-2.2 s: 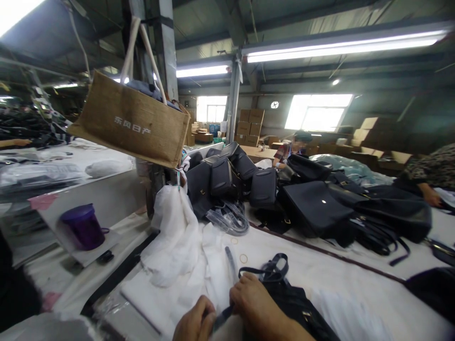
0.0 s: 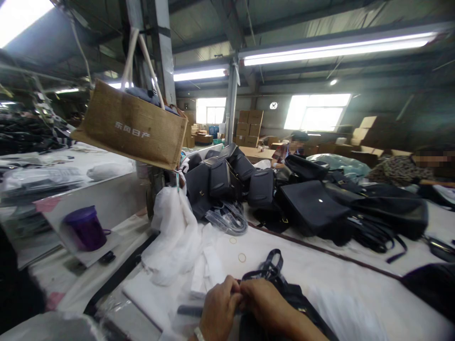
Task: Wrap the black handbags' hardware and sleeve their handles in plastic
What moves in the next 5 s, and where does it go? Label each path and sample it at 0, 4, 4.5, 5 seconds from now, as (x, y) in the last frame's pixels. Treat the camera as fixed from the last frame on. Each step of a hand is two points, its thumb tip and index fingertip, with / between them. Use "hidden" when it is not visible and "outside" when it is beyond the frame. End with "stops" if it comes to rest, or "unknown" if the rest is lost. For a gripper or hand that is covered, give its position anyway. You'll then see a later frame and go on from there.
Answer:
black handbag: (288, 313) outside outside outside
right hand: (247, 304)/(243, 303) outside outside outside

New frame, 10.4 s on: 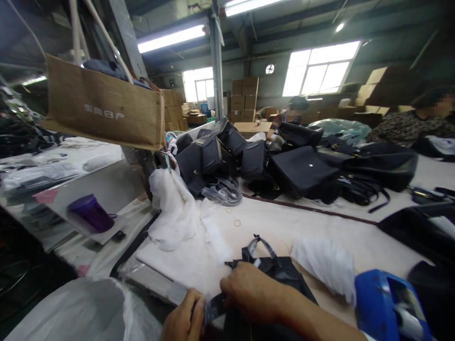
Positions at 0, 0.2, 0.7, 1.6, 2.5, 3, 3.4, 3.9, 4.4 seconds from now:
black handbag: (270, 298) (264, 310) (264, 310) (271, 306) (273, 304) (278, 300) (278, 298) (279, 301) (278, 302)
clear plastic handle sleeve: (212, 310) (216, 304) (221, 298) (237, 281) (242, 273) (251, 272) (245, 278) stops
left hand: (201, 300)/(204, 312) (209, 296)/(213, 305) (214, 287)/(216, 301) (232, 270)/(232, 286) (235, 269)/(237, 279) (243, 276)/(245, 286) (235, 278)/(236, 288) (236, 271)/(237, 280) (232, 270)/(235, 279)
right hand: (233, 302)/(232, 297) (227, 308)/(227, 297) (233, 284)/(235, 284) (253, 264)/(245, 257) (256, 278)/(253, 270) (264, 261)/(251, 254) (259, 261)/(255, 262) (252, 263)/(244, 263) (259, 264)/(253, 263)

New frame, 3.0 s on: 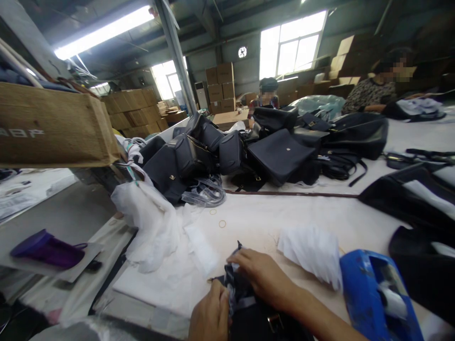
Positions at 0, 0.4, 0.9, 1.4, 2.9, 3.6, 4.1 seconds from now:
clear plastic handle sleeve: (230, 287) (223, 296) (223, 291) (223, 291) (230, 287) (231, 286) hidden
left hand: (222, 293)/(227, 303) (214, 297)/(217, 307) (214, 289)/(217, 298) (211, 288)/(216, 296) (222, 288)/(224, 294) (223, 282)/(229, 291) (232, 281)/(239, 286)
right hand: (242, 271)/(228, 266) (236, 274)/(232, 275) (231, 275)/(222, 277) (237, 276)/(231, 275) (237, 283)/(232, 283) (249, 290)/(239, 283) (250, 288)/(244, 288)

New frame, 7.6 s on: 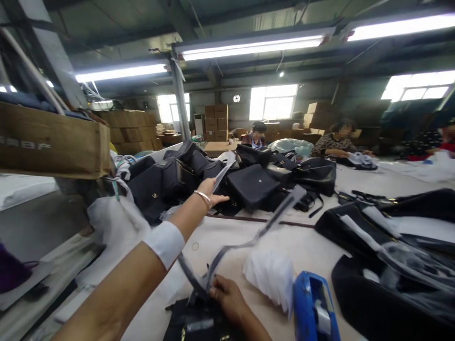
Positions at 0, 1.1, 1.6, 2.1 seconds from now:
black handbag: (203, 324) (200, 334) outside (202, 330)
clear plastic handle sleeve: (256, 239) (244, 246) (245, 254) (242, 247)
clear plastic handle sleeve: (217, 180) (187, 240) (183, 241) (183, 241)
left hand: (220, 174)/(222, 177) (197, 265)/(196, 252) (214, 298)/(217, 296) (209, 289)/(210, 274)
right hand: (213, 295)/(213, 296) (220, 288)/(220, 297) (220, 301)/(218, 288) (215, 271)/(219, 280)

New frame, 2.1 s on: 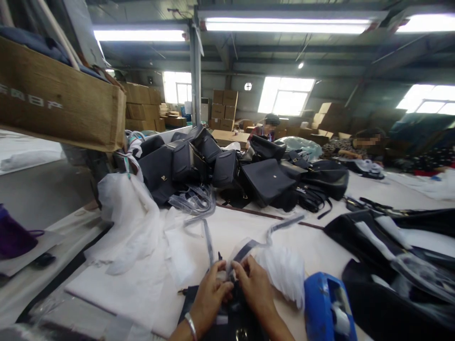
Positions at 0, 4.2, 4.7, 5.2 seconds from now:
black handbag: (224, 320) (214, 299) (212, 305) (225, 299)
clear plastic handle sleeve: (264, 242) (242, 252) (254, 238) (250, 182)
left hand: (230, 281)/(227, 265) (255, 262)/(262, 276) (262, 201)/(273, 206) (242, 129)/(265, 128)

